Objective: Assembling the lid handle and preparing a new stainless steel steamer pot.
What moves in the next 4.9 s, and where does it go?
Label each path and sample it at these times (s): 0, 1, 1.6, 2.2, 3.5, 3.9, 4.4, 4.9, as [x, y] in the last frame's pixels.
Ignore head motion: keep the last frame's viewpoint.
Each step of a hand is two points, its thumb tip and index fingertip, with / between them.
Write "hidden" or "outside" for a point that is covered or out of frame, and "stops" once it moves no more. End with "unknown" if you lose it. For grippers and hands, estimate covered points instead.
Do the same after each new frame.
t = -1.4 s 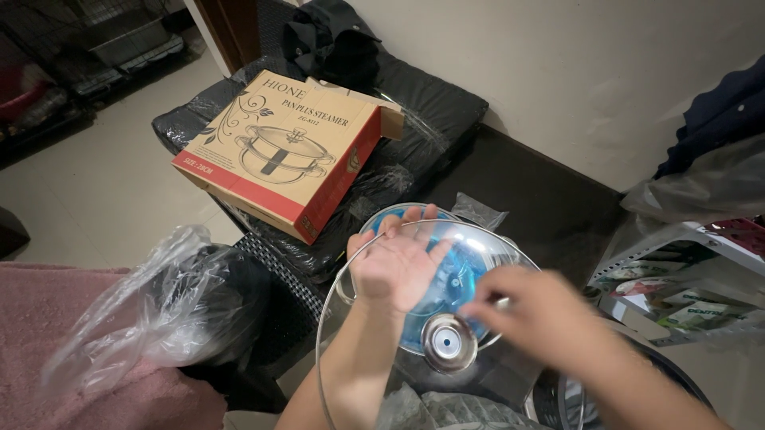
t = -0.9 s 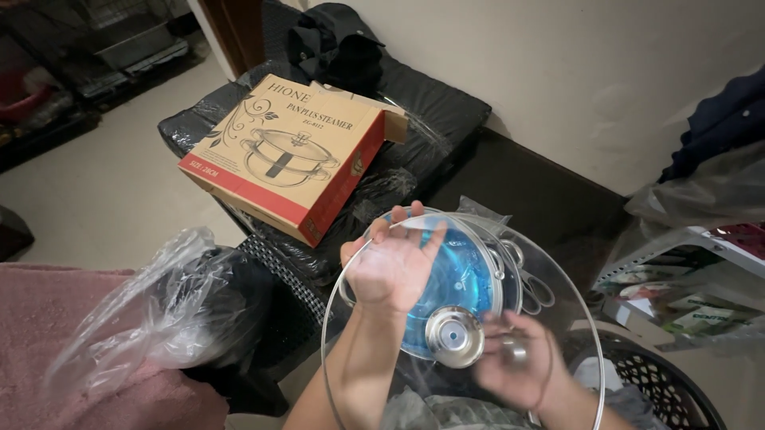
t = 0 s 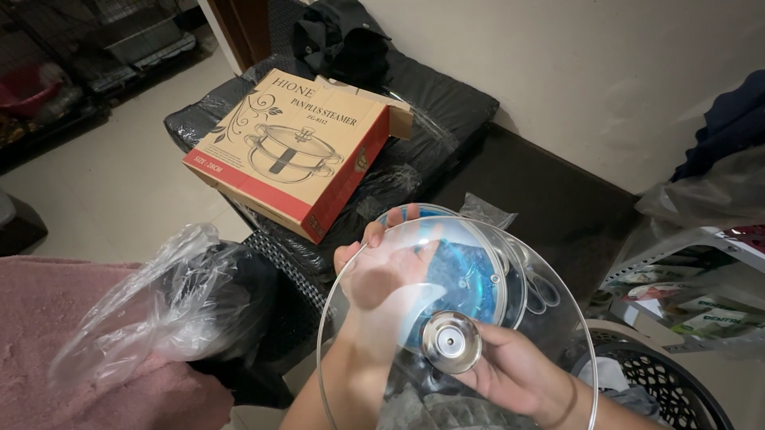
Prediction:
glass pot lid with steel rim: [455, 340] [455, 336] [421, 331] [385, 320] [444, 315] [442, 324] [432, 319] [439, 319]
round steel knob base disc: [451, 342] [450, 337] [417, 332] [385, 321] [444, 314] [440, 325] [509, 279] [582, 223]
small steel lid knob: hidden hidden [492, 340] hidden hidden hidden hidden [568, 263]
left hand: [354, 247]/[371, 250] [379, 273]/[457, 299] [343, 296]/[423, 286] [299, 306]/[376, 283] [367, 279]/[449, 276] [363, 286]/[436, 280] [325, 284]/[426, 276] [299, 307]/[422, 280]
right hand: [464, 318]/[435, 324] [462, 318]/[431, 320] [493, 314]/[480, 321] [466, 281]/[464, 281] [469, 326]/[463, 316] [456, 325]/[454, 314] [520, 296]/[519, 296] [572, 237]/[549, 232]

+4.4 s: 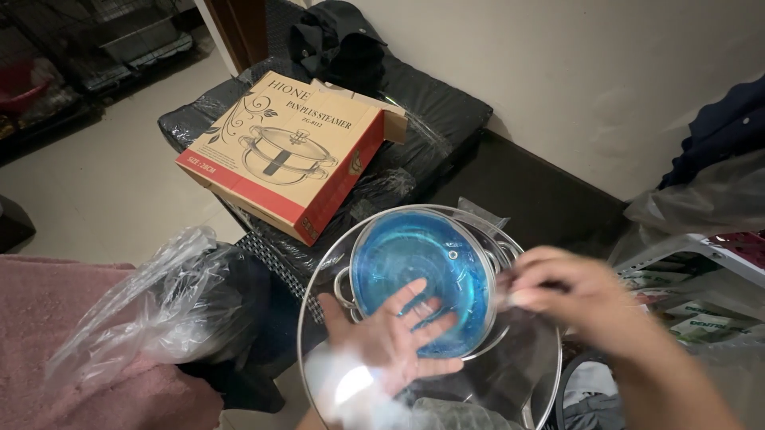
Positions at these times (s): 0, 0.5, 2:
glass pot lid with steel rim: [429, 328] [436, 329] [487, 326]
round steel knob base disc: [507, 288] [580, 231] [471, 324]
small steel lid knob: hidden [566, 272] [487, 365]
left hand: [320, 291]/[423, 284] [293, 318]/[420, 290] [382, 289]/[384, 282]
right hand: [519, 306]/[517, 305] [570, 245]/[547, 240] [472, 328]/[452, 328]

